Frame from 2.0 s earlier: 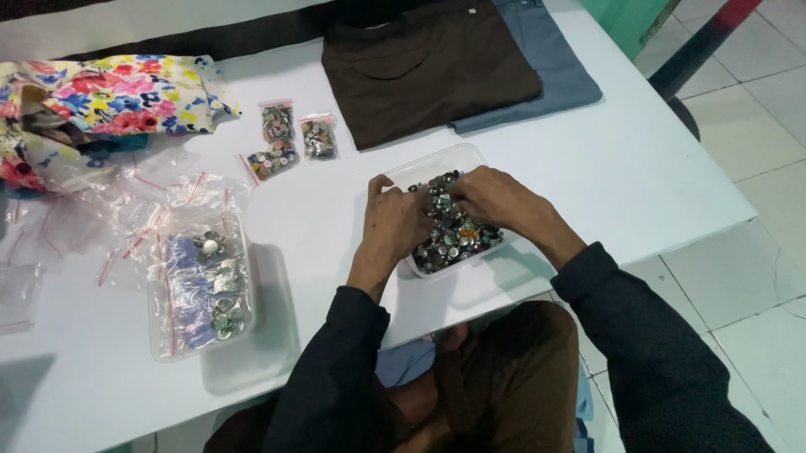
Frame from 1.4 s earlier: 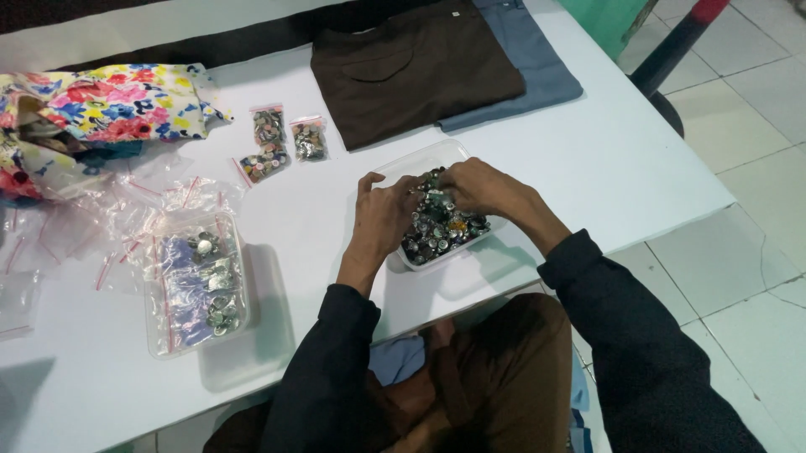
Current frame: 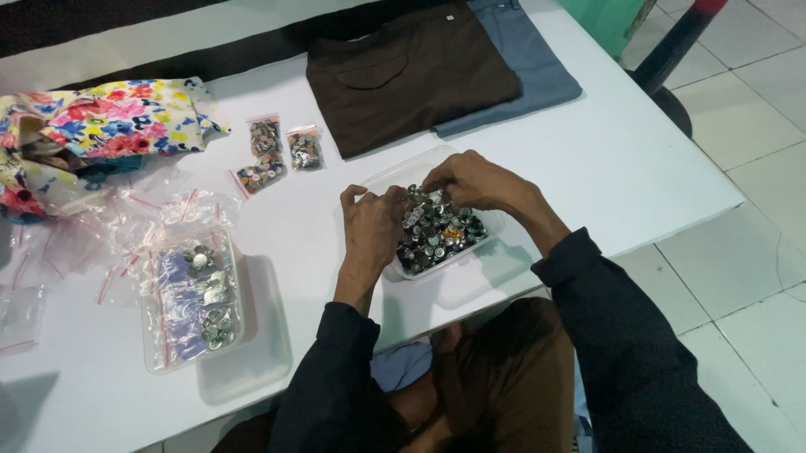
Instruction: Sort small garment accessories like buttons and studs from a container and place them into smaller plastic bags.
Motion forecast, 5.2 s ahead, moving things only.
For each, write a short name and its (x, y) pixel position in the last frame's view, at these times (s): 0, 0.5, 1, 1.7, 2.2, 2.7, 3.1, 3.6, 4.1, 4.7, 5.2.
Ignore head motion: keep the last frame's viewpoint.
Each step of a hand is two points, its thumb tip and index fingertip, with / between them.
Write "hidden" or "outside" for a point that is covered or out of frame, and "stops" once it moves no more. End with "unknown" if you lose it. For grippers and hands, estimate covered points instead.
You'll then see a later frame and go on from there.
dark green round button: hidden hidden hidden hidden hidden hidden (410, 186) (336, 219) (321, 256) (328, 256) (332, 260)
left hand: (400, 204)/(404, 197) (403, 207)/(405, 199) (404, 208)/(403, 200) (401, 204)/(402, 199) (401, 199)/(401, 194) (398, 196)/(399, 192) (405, 190)/(406, 185) (328, 227)/(320, 217) (315, 261)/(313, 253) (320, 266)/(313, 253) (362, 229)/(360, 214)
right hand: (448, 188)/(425, 188) (443, 191)/(436, 195) (443, 195)/(433, 201) (453, 186)/(441, 183) (439, 187)/(435, 189) (433, 183)/(422, 182) (417, 187)/(405, 185) (341, 217)/(329, 201) (330, 254)/(324, 247) (332, 260)/(329, 237) (404, 204)/(396, 199)

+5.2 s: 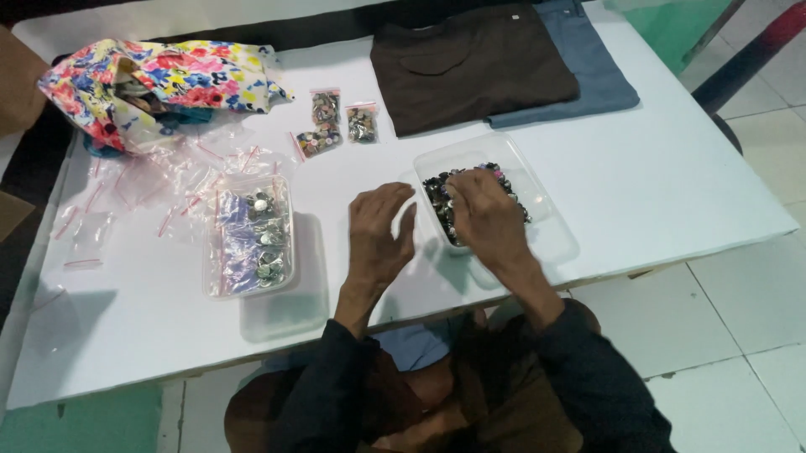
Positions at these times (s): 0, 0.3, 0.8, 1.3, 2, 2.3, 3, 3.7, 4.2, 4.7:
left hand: (414, 206)/(415, 191) (446, 209)/(454, 197) (445, 196)/(458, 188) (462, 201)/(468, 187) (469, 208)/(469, 196) (462, 206)/(466, 198) (451, 198)/(459, 182) (447, 194)/(455, 184) stops
right hand: (455, 188)/(449, 183) (485, 205)/(476, 199) (486, 191)/(477, 185) (481, 198)/(466, 190) (482, 199)/(471, 179) (475, 198)/(467, 185) (494, 208)/(482, 202) (512, 188)/(506, 185) (481, 182)/(470, 180) (490, 180)/(477, 180)

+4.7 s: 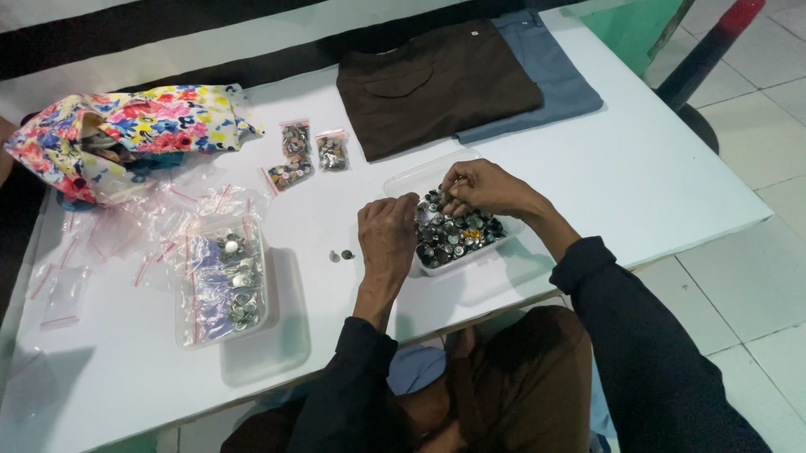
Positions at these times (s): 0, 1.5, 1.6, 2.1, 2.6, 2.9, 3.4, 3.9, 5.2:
right hand: (449, 193)/(438, 193) (435, 210)/(427, 201) (434, 212)/(423, 200) (421, 238)/(419, 225) (433, 213)/(426, 216) (429, 225)/(424, 224) (438, 229)/(432, 223) (421, 235)/(422, 233) (423, 226)/(420, 224)

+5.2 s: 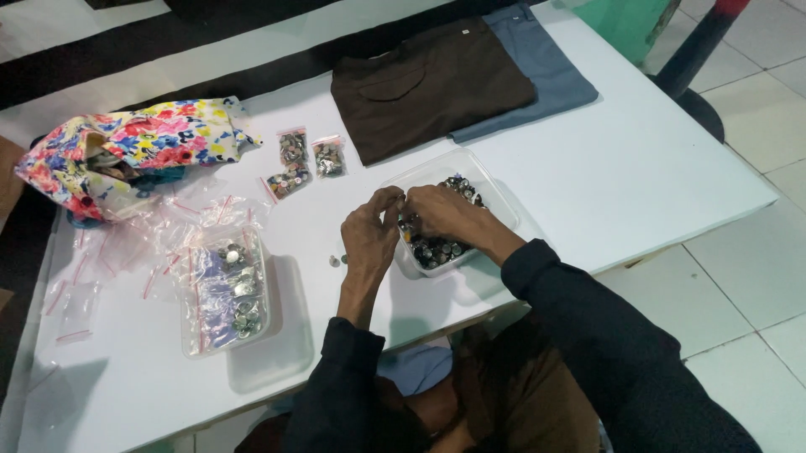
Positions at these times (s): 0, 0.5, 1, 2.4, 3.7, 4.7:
left hand: (398, 206)/(401, 194) (397, 205)/(401, 193) (397, 205)/(401, 193) (330, 292)/(327, 283) (361, 274)/(357, 262) (402, 236)/(410, 227)
right hand: (416, 223)/(414, 221) (417, 212)/(406, 220) (414, 224)/(414, 227) (336, 276)/(334, 270) (377, 276)/(370, 264) (442, 235)/(432, 233)

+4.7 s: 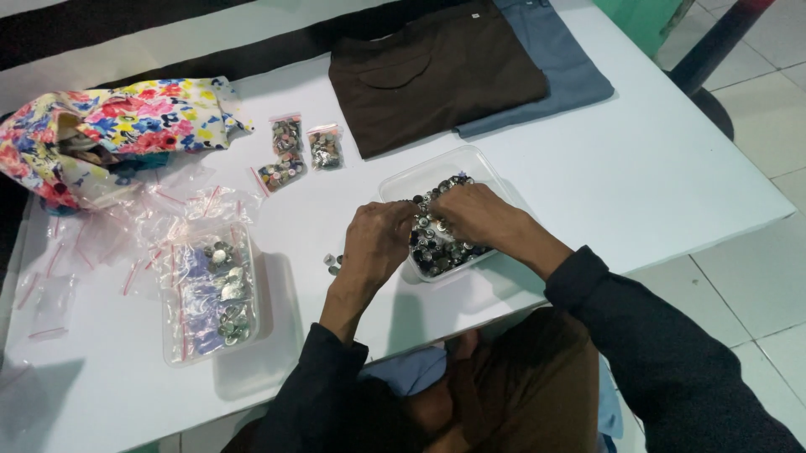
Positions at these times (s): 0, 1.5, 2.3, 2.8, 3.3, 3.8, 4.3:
shiny metal button: hidden hidden (395, 203) (392, 194) (343, 286) (332, 285) (331, 284)
silver-rimmed round button: hidden hidden (437, 188) (401, 194) (348, 285) (339, 283) hidden
left hand: (409, 220)/(418, 212) (419, 203)/(421, 197) (415, 196)/(420, 186) (388, 204)/(387, 192) (339, 295)/(337, 286) (340, 289)/(325, 277) (416, 226)/(422, 219)
right hand: (449, 221)/(438, 219) (436, 200)/(428, 199) (444, 184)/(433, 177) (406, 191)/(395, 173) (359, 283)/(353, 279) (346, 281)/(346, 268) (465, 214)/(461, 205)

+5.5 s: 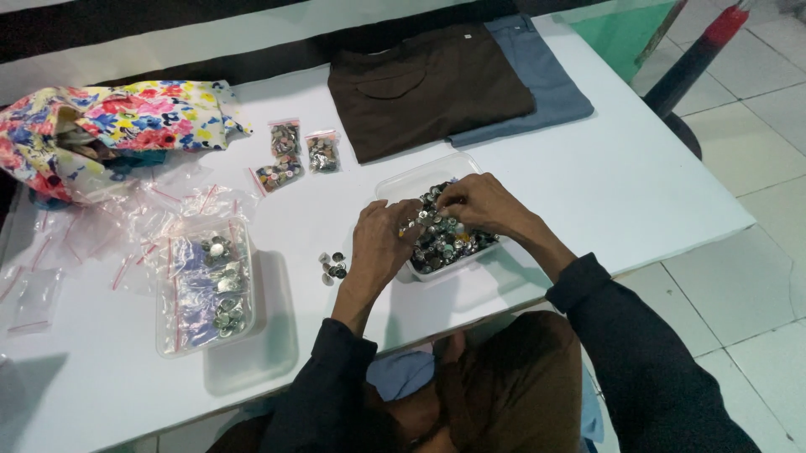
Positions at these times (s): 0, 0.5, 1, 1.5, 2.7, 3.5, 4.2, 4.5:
small metal stud: hidden hidden hidden hidden hidden (422, 212) (339, 304) (337, 296)
small metal stud: hidden hidden hidden hidden hidden (433, 211) (354, 298) (347, 291)
left hand: (417, 229)/(421, 206) (416, 217)/(421, 208) (414, 218)/(420, 208) (414, 219)/(422, 209) (419, 220)/(425, 211) (425, 220)/(430, 210) (338, 307)/(337, 302) (338, 306)/(335, 297)
right hand: (442, 213)/(439, 208) (448, 197)/(441, 197) (480, 205)/(465, 208) (466, 211)/(457, 211) (458, 197)/(454, 190) (436, 216)/(433, 211) (361, 296)/(357, 291) (353, 288)/(349, 282)

